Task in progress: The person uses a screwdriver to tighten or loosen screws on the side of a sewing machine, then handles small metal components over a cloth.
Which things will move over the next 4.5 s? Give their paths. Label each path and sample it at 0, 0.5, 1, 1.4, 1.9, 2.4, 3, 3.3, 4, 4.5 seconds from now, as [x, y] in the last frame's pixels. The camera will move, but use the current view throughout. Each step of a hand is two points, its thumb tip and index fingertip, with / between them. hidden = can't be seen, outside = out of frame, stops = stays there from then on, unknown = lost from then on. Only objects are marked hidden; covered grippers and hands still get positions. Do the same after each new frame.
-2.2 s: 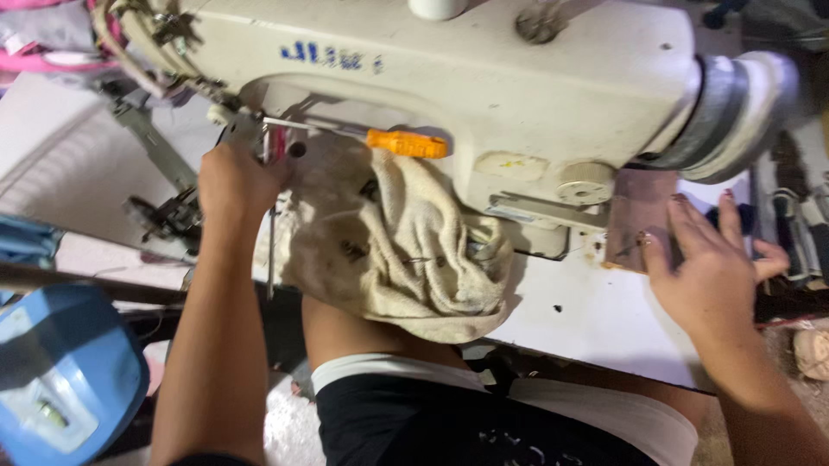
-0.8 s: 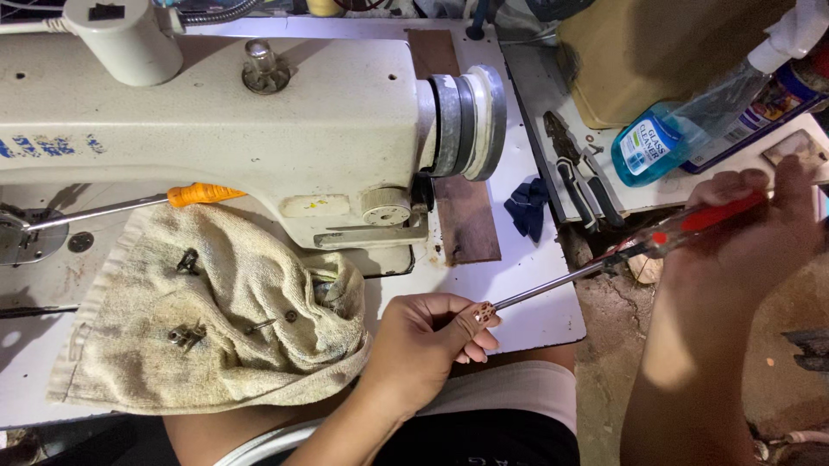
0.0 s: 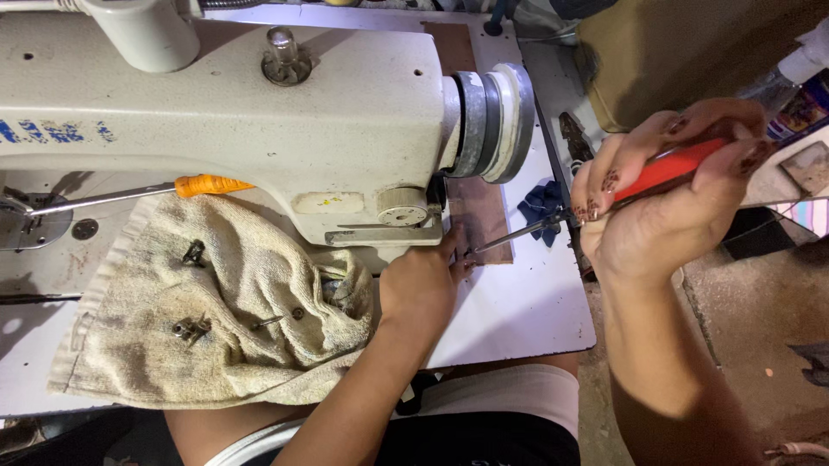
red-handled screwdriver: [609, 197] [589, 193] [575, 183] [548, 180] [539, 196] [514, 193] [552, 197] [518, 199] [529, 194] [529, 177]
left hand: [467, 266]/[456, 229] [463, 265]/[459, 235] [463, 266]/[459, 234] [466, 268]/[458, 238] [468, 270]/[460, 238] [468, 269]/[456, 248] stops
right hand: [753, 151]/[662, 147] [715, 142]/[639, 146] [669, 134]/[613, 126] [637, 131]/[585, 133] [638, 114]/[614, 119] [634, 114]/[595, 163] [588, 173]/[584, 186] [653, 143]/[601, 181] [699, 138]/[624, 188] [585, 123]/[531, 122]

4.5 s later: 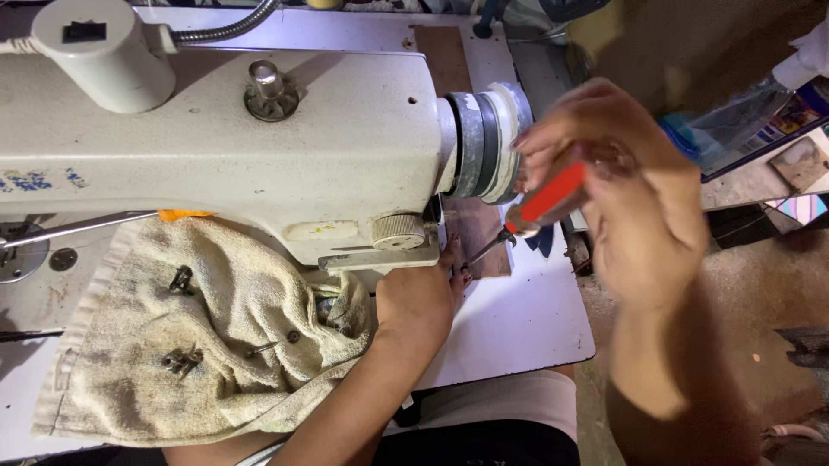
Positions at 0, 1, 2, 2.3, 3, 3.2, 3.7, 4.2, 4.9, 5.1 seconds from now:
red-handled screwdriver: [534, 211] [548, 239] [409, 260] [415, 270] [498, 246] [498, 201] [537, 208] [536, 251] [529, 251] [524, 252]
left hand: [462, 279]/[450, 257] [465, 290]/[447, 254] [445, 277]/[443, 268] [434, 286]/[436, 271] [457, 273]/[460, 260] [459, 267]/[459, 255] [469, 268]/[464, 253] [455, 270]/[471, 239] [477, 223]/[497, 213] [479, 228]/[499, 217]
right hand: [595, 157]/[535, 150] [676, 182]/[594, 226] [468, 242]/[474, 184] [446, 234]/[466, 187] [446, 260]/[465, 198] [460, 254]/[465, 190] [786, 212]/[617, 193] [620, 173]/[600, 215] [615, 176]/[598, 217] [611, 185]/[596, 222]

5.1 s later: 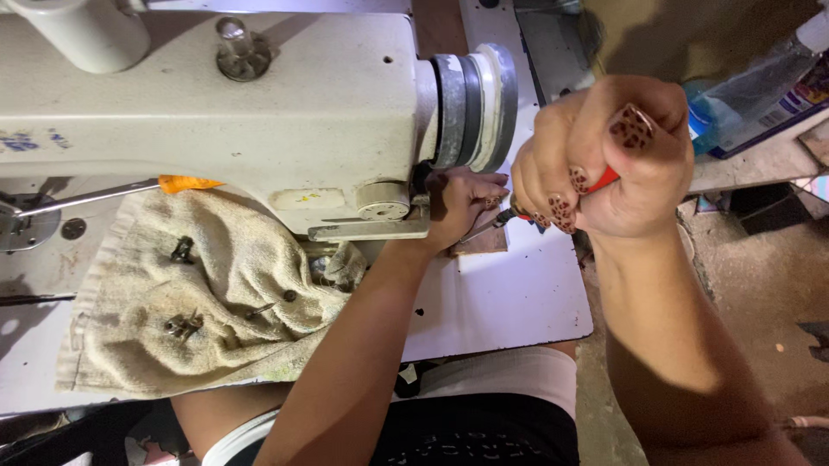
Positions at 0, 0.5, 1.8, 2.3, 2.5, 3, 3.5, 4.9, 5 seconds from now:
red-handled screwdriver: [522, 210] [535, 180] [503, 192] [498, 189] [489, 193] [494, 181] [516, 207] [515, 198] [498, 176]
left hand: [487, 198]/[508, 186] [493, 195]/[507, 183] [496, 196]/[503, 187] [487, 202]/[502, 194] [491, 192]/[502, 187] [491, 187]/[499, 188] [486, 201]/[497, 203] [496, 203]/[501, 206] [494, 198]/[506, 194]
right hand: [618, 127]/[604, 175] [642, 77]/[585, 96] [644, 81]/[593, 155] [546, 130]/[570, 187] [656, 86]/[597, 186] [559, 113]/[558, 161] [628, 144]/[590, 176] [594, 117]/[565, 158] [554, 132]/[539, 168]

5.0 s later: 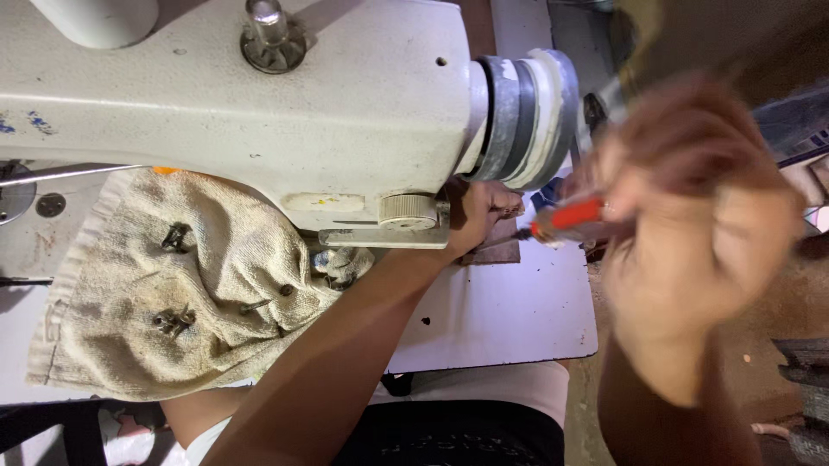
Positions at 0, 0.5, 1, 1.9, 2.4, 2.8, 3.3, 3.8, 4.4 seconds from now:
red-handled screwdriver: [563, 220] [560, 225] [530, 233] [542, 213] [563, 211] [566, 243] [525, 244] [528, 235] [536, 209]
left hand: [505, 208]/[517, 205] [500, 210]/[509, 212] [495, 196]/[510, 208] [494, 192]/[504, 207] [496, 182]/[504, 205] [496, 210]/[513, 209] [489, 188]/[505, 208] [506, 188]/[504, 204] [503, 195]/[497, 186]
right hand: [657, 190]/[606, 212] [727, 149]/[636, 207] [693, 196]/[638, 238] [812, 287]/[660, 245] [753, 188]/[642, 231] [773, 259]/[688, 268] [688, 195]/[604, 223] [727, 173]/[625, 252] [669, 251]/[586, 248]

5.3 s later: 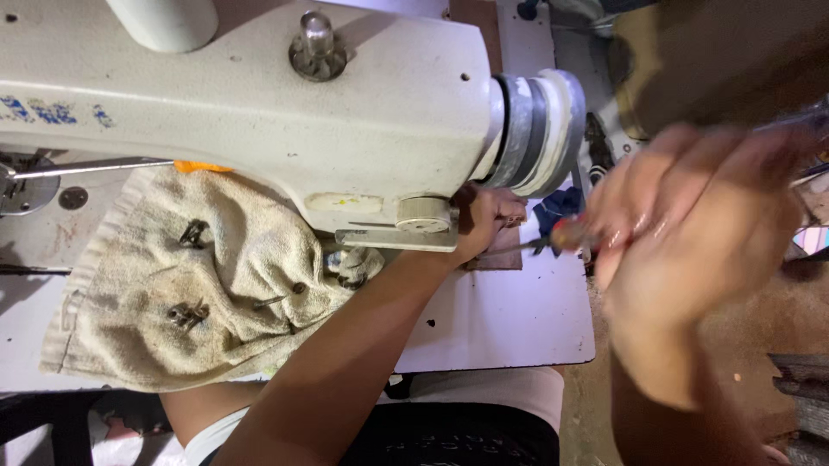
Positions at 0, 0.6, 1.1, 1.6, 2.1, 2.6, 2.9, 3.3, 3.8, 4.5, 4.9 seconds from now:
red-handled screwdriver: [570, 234] [557, 236] [550, 261] [574, 227] [554, 251] [585, 235] [551, 235] [570, 244] [576, 221] [582, 226] [548, 284]
left hand: [492, 189]/[517, 212] [503, 192]/[517, 207] [503, 212]/[515, 213] [506, 200]/[512, 213] [504, 206]/[508, 217] [503, 216]/[518, 215] [502, 207]/[509, 218] [498, 196]/[506, 206] [511, 197]/[524, 204] [505, 216]/[506, 224] [497, 197]/[515, 217]
right hand: [761, 158]/[660, 232] [715, 161]/[666, 239] [742, 283]/[681, 287] [762, 151]/[652, 232] [756, 215]/[683, 269] [716, 188]/[660, 240] [710, 167]/[665, 236] [667, 222]/[641, 257] [713, 143]/[647, 178] [717, 133]/[638, 193] [730, 327]/[664, 328]

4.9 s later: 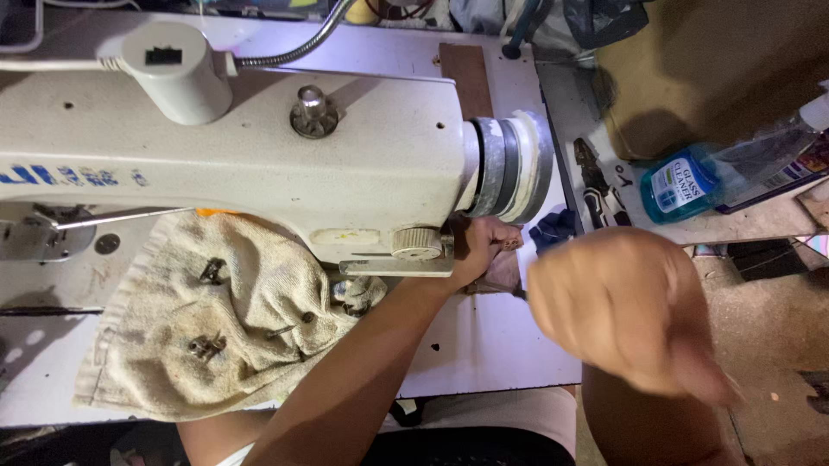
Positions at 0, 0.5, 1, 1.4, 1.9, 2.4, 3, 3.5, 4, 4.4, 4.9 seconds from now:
red-handled screwdriver: [526, 294] [529, 261] [527, 244] [508, 277] [556, 242] [524, 246] [508, 279] [529, 248] [542, 269] [520, 269] [546, 241]
left hand: [494, 218]/[514, 237] [502, 227]/[507, 243] [501, 225]/[513, 229] [488, 221]/[502, 232] [491, 199]/[517, 220] [494, 216]/[508, 228] [497, 217]/[511, 235] [505, 228]/[509, 232] [502, 236]/[515, 237] [499, 220]/[516, 230] [487, 213]/[511, 235]
right hand: [675, 324]/[634, 331] [572, 215]/[562, 259] [604, 165]/[568, 206] [615, 303]/[609, 300] [650, 176]/[614, 216] [618, 174]/[592, 243] [646, 288]/[609, 290] [630, 165]/[584, 221] [677, 294]/[643, 292] [656, 227]/[625, 279] [675, 179]/[611, 241]

